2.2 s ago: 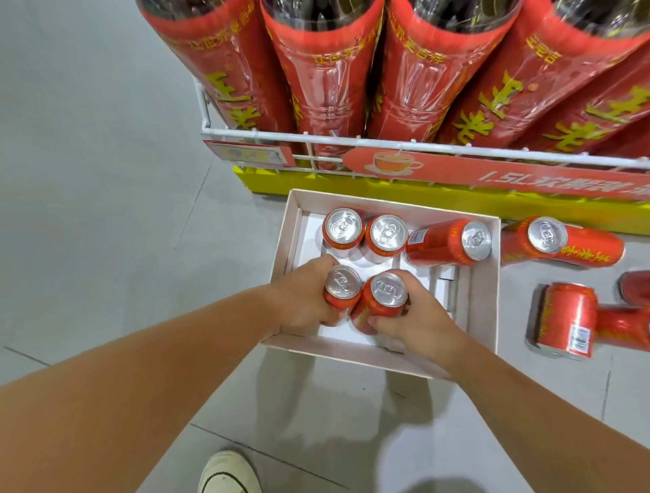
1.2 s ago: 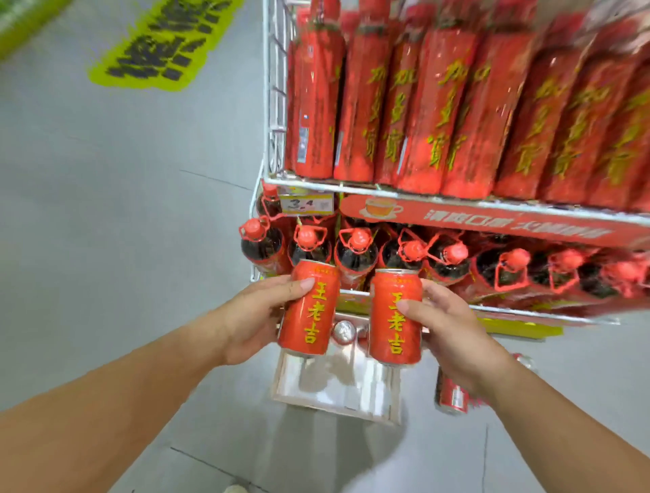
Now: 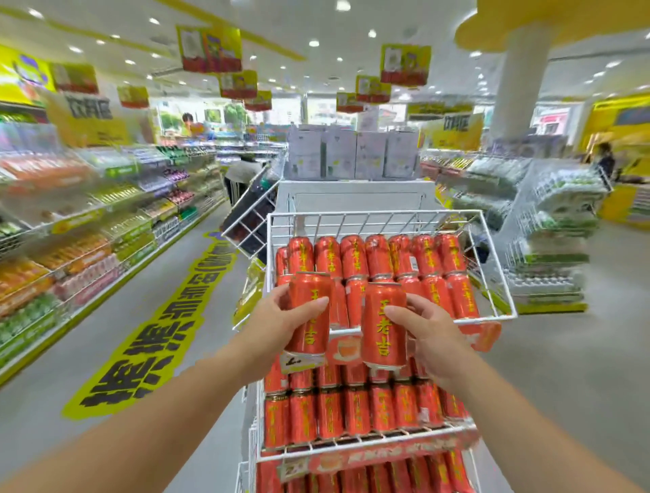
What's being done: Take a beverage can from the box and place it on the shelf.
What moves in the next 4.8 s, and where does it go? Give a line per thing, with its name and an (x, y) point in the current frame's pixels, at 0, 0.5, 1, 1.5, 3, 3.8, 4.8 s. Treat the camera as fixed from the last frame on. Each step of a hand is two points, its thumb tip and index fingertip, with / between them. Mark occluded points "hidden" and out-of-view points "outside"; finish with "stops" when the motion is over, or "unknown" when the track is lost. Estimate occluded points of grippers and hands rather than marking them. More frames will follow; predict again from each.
red beverage can: (308, 313) (346, 276) (356, 295) stops
red beverage can: (385, 325) (399, 271) (387, 293) stops
left hand: (327, 305)/(321, 295) (367, 266)/(344, 246) (371, 285)/(351, 261) (367, 286)/(348, 269) (319, 400)/(300, 340) outside outside
right hand: (384, 312)/(379, 303) (394, 257)/(404, 255) (384, 279)/(387, 266) (381, 285)/(383, 273) (345, 387)/(358, 344) outside outside

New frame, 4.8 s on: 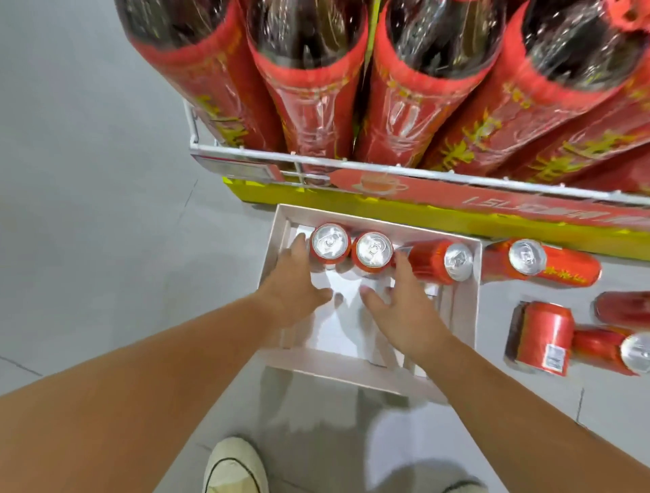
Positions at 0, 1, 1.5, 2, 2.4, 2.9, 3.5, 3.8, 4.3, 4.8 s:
red beverage can: (330, 246) (322, 267) (339, 178) hidden hidden hidden hidden hidden hidden hidden
red beverage can: (373, 253) (382, 280) (507, 241) hidden hidden hidden hidden hidden hidden hidden
left hand: (334, 294)/(312, 247) (341, 270)/(327, 245) (384, 149)/(352, 156) unknown
right hand: (359, 287)/(382, 244) (375, 277)/(387, 257) (472, 212)/(495, 185) unknown

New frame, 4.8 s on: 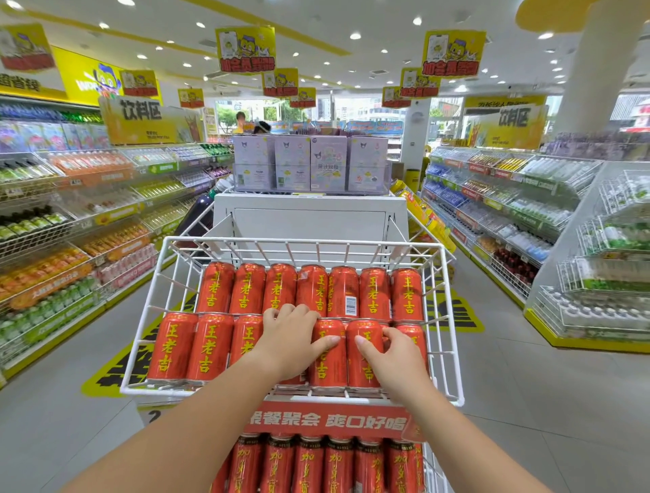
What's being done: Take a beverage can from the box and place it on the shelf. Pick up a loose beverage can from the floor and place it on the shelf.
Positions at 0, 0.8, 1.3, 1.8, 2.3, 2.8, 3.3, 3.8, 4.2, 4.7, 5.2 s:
left hand: (338, 333)/(320, 316) (336, 386)/(322, 324) outside/(312, 424) outside outside outside outside outside outside outside outside
right hand: (355, 333)/(378, 326) (358, 372)/(380, 331) (352, 486)/(381, 429) outside outside outside outside outside outside outside outside

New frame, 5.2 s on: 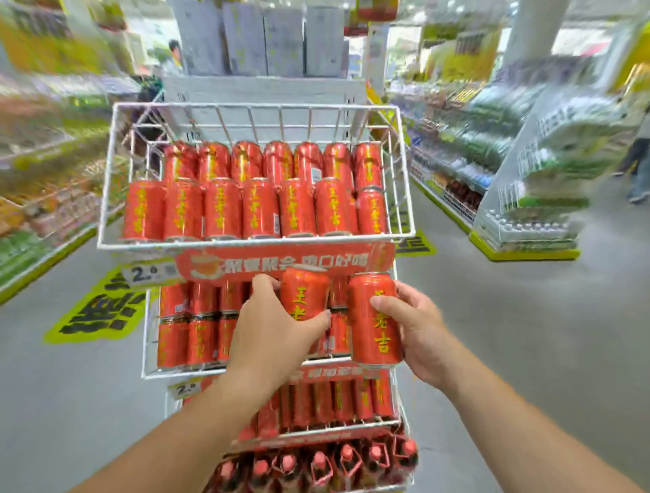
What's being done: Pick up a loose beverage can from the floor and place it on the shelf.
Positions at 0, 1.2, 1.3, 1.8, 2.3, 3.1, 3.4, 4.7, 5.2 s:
red beverage can: (303, 308) (239, 102) (223, 100) (170, 113) (160, 132) (183, 143) stops
red beverage can: (375, 319) (368, 185) (367, 190) (368, 209) (362, 204) (362, 207) (362, 206) (368, 199) (368, 199)
left hand: (330, 312)/(289, 294) (268, 112)/(228, 105) (251, 110)/(212, 104) (199, 125)/(179, 128) (186, 131)/(163, 144) (204, 144)/(172, 153) (208, 144)/(168, 146) (181, 333)/(159, 279) outside/(164, 450)
right hand: (369, 305)/(362, 291) (358, 164)/(372, 160) (356, 170)/(372, 166) (366, 199)/(369, 192) (365, 187)/(367, 184) (365, 186)/(369, 185) (363, 184)/(370, 183) (236, 311)/(266, 272) (228, 470)/(252, 433)

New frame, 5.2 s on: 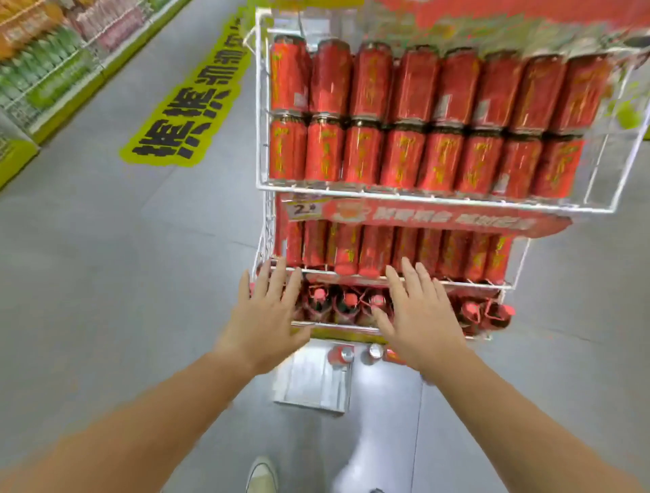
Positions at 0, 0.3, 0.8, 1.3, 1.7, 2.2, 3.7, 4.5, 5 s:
red beverage can: (341, 355) (341, 355) (341, 355) (342, 358) (340, 360) (345, 356) hidden outside outside
red beverage can: (373, 354) (373, 354) (373, 354) (371, 356) (369, 358) (375, 360) hidden outside outside
left hand: (313, 325)/(292, 274) (322, 366)/(310, 331) (336, 377)/(333, 348) (342, 369)/(338, 351) (342, 373)/(335, 360) (350, 365)/(336, 355) unknown
right hand: (375, 307)/(390, 275) (368, 355)/(381, 335) (366, 373)/(378, 356) (364, 360)/(376, 350) (364, 358)/(375, 349) (372, 355)/(377, 346) unknown

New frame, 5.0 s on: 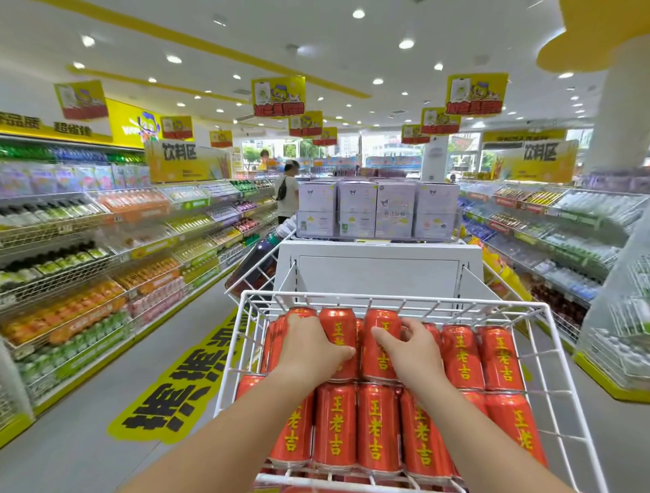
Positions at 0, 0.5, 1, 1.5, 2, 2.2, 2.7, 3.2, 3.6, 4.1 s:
red beverage can: (300, 317) (300, 317) (300, 317) (302, 338) (279, 335) (273, 334) (267, 336) stops
left hand: (357, 348)/(334, 355) (356, 344)/(330, 331) (360, 343)/(329, 322) (319, 347)/(290, 325) (291, 342)/(272, 341) (287, 342)/(265, 336) (282, 343)/(261, 334) (308, 382)/(280, 334) outside/(301, 430) outside
right hand: (373, 326)/(396, 315) (368, 329)/(389, 319) (369, 328)/(395, 316) (377, 332)/(397, 318) (376, 337)/(398, 325) (373, 338)/(394, 326) (372, 341)/(392, 328) (372, 369)/(398, 329) outside/(428, 423) outside

